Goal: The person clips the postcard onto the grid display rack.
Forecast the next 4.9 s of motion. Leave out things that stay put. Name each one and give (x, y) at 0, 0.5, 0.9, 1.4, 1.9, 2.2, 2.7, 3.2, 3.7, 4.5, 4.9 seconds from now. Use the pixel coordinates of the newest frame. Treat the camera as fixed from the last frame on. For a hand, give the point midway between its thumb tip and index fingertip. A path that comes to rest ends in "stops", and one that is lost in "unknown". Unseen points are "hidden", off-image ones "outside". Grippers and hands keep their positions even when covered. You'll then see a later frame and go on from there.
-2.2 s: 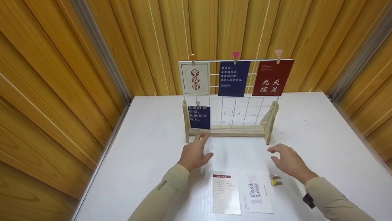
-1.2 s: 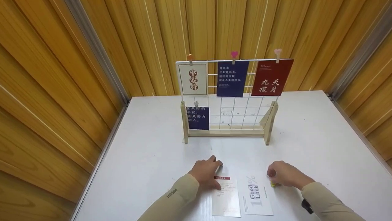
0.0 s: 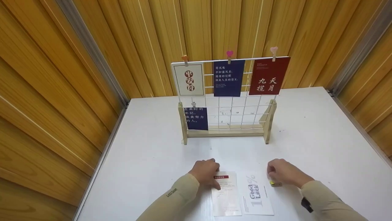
white postcard with red header: (226, 194) (223, 190) (223, 183) (224, 175) (225, 166) (226, 158) (227, 144) (228, 130) (228, 119) stops
pink heart clothespin: hidden (268, 169) (267, 169) (265, 166) (262, 162) (261, 159) (261, 155) (262, 157) (262, 158) (262, 156) (252, 146)
left hand: (221, 184) (219, 176) (219, 167) (220, 159) (221, 151) (223, 145) (224, 134) (224, 122) (224, 114) (221, 109) (220, 110)
right hand: (273, 177) (270, 169) (269, 169) (267, 165) (266, 161) (264, 159) (264, 156) (266, 158) (266, 159) (265, 157) (255, 147)

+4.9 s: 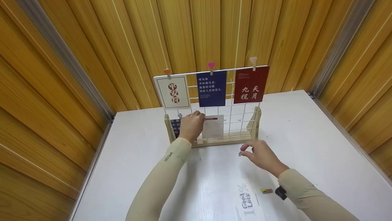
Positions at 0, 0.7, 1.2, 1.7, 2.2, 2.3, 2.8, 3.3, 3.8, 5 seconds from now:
pink heart clothespin: (241, 154) (226, 128) (219, 121) (216, 117) (215, 118) (214, 118) (213, 117) hidden hidden (212, 114)
right hand: (244, 155) (230, 129) (221, 122) (218, 118) (217, 119) (217, 119) (216, 117) (216, 117) (216, 117) (223, 114)

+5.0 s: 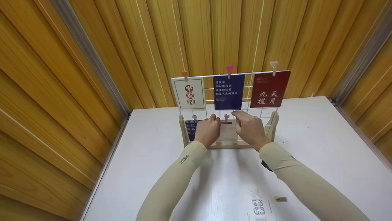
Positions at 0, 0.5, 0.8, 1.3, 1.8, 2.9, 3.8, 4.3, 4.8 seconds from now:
yellow heart clothespin: (281, 199) (281, 199) (281, 199) (281, 199) (281, 199) (277, 200) (274, 184) (273, 179) (274, 179)
left hand: (220, 124) (220, 124) (224, 124) (230, 131) (237, 143) (255, 183) (255, 192) (255, 197) (256, 196)
right hand: (238, 118) (250, 122) (257, 125) (269, 135) (275, 161) (281, 204) (276, 189) (274, 182) (276, 181)

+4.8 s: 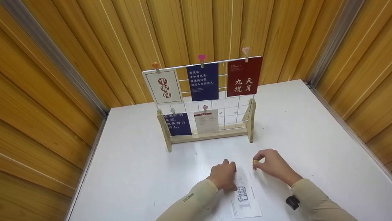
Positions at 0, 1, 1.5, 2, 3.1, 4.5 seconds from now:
white Good Luck postcard: (243, 195) (239, 187) (237, 180) (238, 163) (238, 138) (236, 116)
yellow heart clothespin: (255, 164) (253, 154) (253, 149) (254, 139) (253, 125) (246, 109)
left hand: (239, 182) (239, 172) (235, 163) (233, 152) (235, 129) (233, 112)
right hand: (257, 166) (256, 154) (256, 149) (258, 141) (258, 126) (249, 111)

